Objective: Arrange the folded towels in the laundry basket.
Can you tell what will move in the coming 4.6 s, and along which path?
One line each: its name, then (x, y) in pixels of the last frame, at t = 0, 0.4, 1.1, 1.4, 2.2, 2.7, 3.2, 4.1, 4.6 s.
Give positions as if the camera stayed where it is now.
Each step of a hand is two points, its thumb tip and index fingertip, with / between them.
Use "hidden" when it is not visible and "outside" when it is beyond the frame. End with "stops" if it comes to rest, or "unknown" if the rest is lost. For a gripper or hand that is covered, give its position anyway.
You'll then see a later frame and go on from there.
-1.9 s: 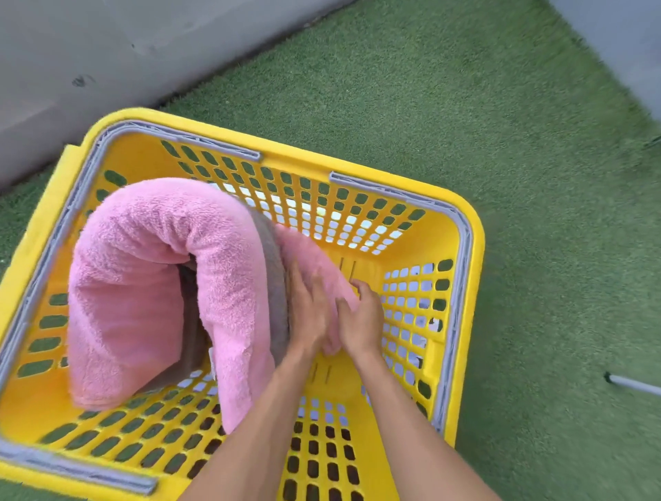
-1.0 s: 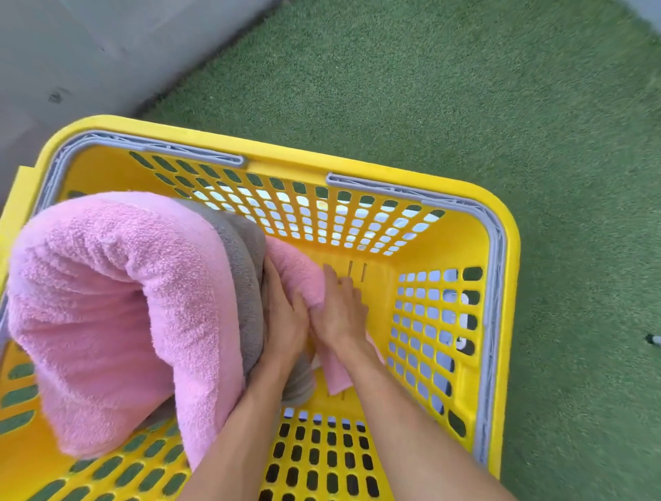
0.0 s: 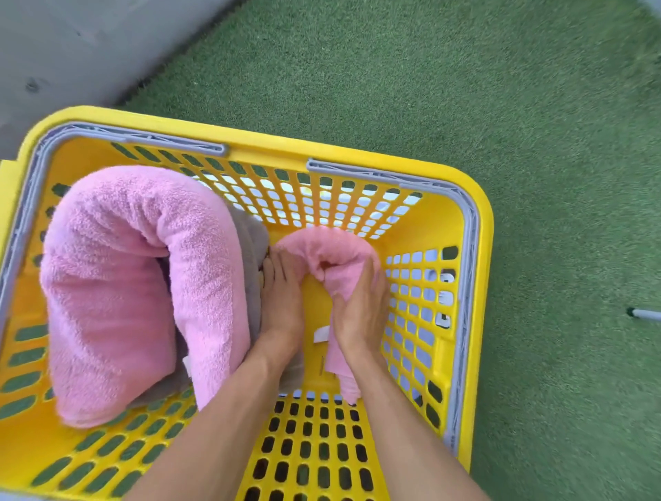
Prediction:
salmon-pink rolled towel: (336, 258) (329, 258) (334, 260) (333, 265) (335, 269) (327, 270) (339, 265) (333, 259) (333, 259)
fluffy pink rolled towel: (145, 258) (145, 258) (145, 258) (145, 258) (145, 258) (145, 258) (145, 258) (181, 295) (329, 323)
dark gray rolled towel: (291, 372) (291, 372) (274, 361) (277, 372) (282, 394) stops
left hand: (282, 281)/(273, 243) (273, 303)/(263, 255) (296, 266)/(281, 264) unknown
right hand: (340, 290)/(371, 256) (347, 301)/(364, 251) (351, 314)/(376, 265) (345, 324)/(376, 272) (348, 318)/(378, 273) (342, 332)/(376, 281) (355, 348)/(391, 303) (199, 336)/(269, 281) (359, 348)/(397, 309)

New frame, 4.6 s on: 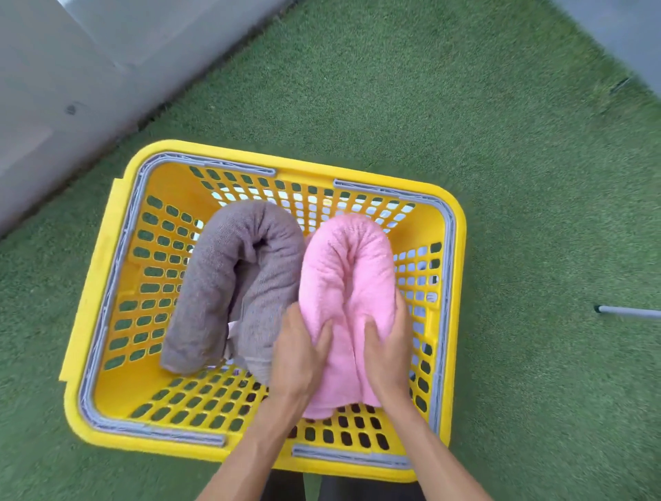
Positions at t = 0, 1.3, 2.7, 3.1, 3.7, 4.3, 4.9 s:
fluffy pink rolled towel: (348, 294) (284, 273) stops
light gray rolled towel: (240, 274) (285, 284) (356, 291) stops
dark gray rolled towel: (298, 369) (298, 369) (252, 272) (247, 269) (243, 269) (251, 269) (249, 269)
left hand: (330, 321)/(307, 313) (267, 321)/(250, 317) (239, 309)/(213, 299) (217, 300)/(199, 286) (213, 290)/(189, 273) (219, 299)/(199, 279) (219, 302)/(195, 278)
right hand: (368, 318)/(396, 288) (303, 337)/(332, 304) (240, 321)/(294, 287) (246, 316)/(274, 289) (249, 326)/(268, 288) (268, 324)/(272, 304) (261, 334)/(267, 302)

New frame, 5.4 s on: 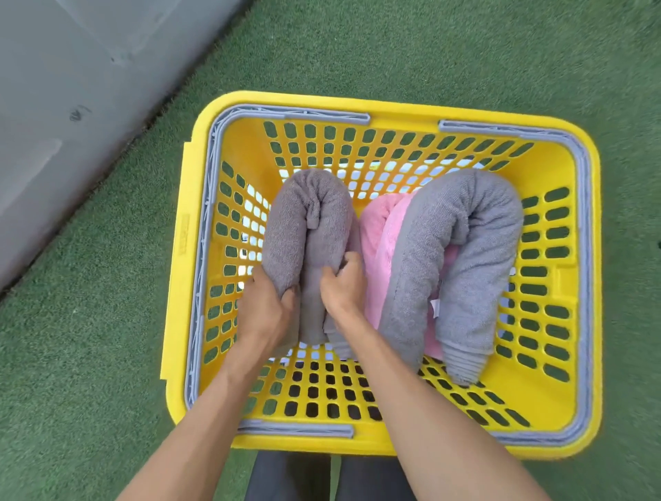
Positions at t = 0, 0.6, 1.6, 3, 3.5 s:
light gray rolled towel: (452, 258) (452, 258) (452, 258) (317, 253) (312, 251)
left hand: (290, 286)/(267, 276) (285, 289)/(263, 270) (294, 294)/(256, 273) (268, 306)/(249, 253) (294, 295)/(260, 254)
right hand: (326, 271)/(335, 265) (318, 277)/(366, 238) (334, 296)/(367, 246) (343, 305)/(385, 266) (328, 309)/(360, 258)

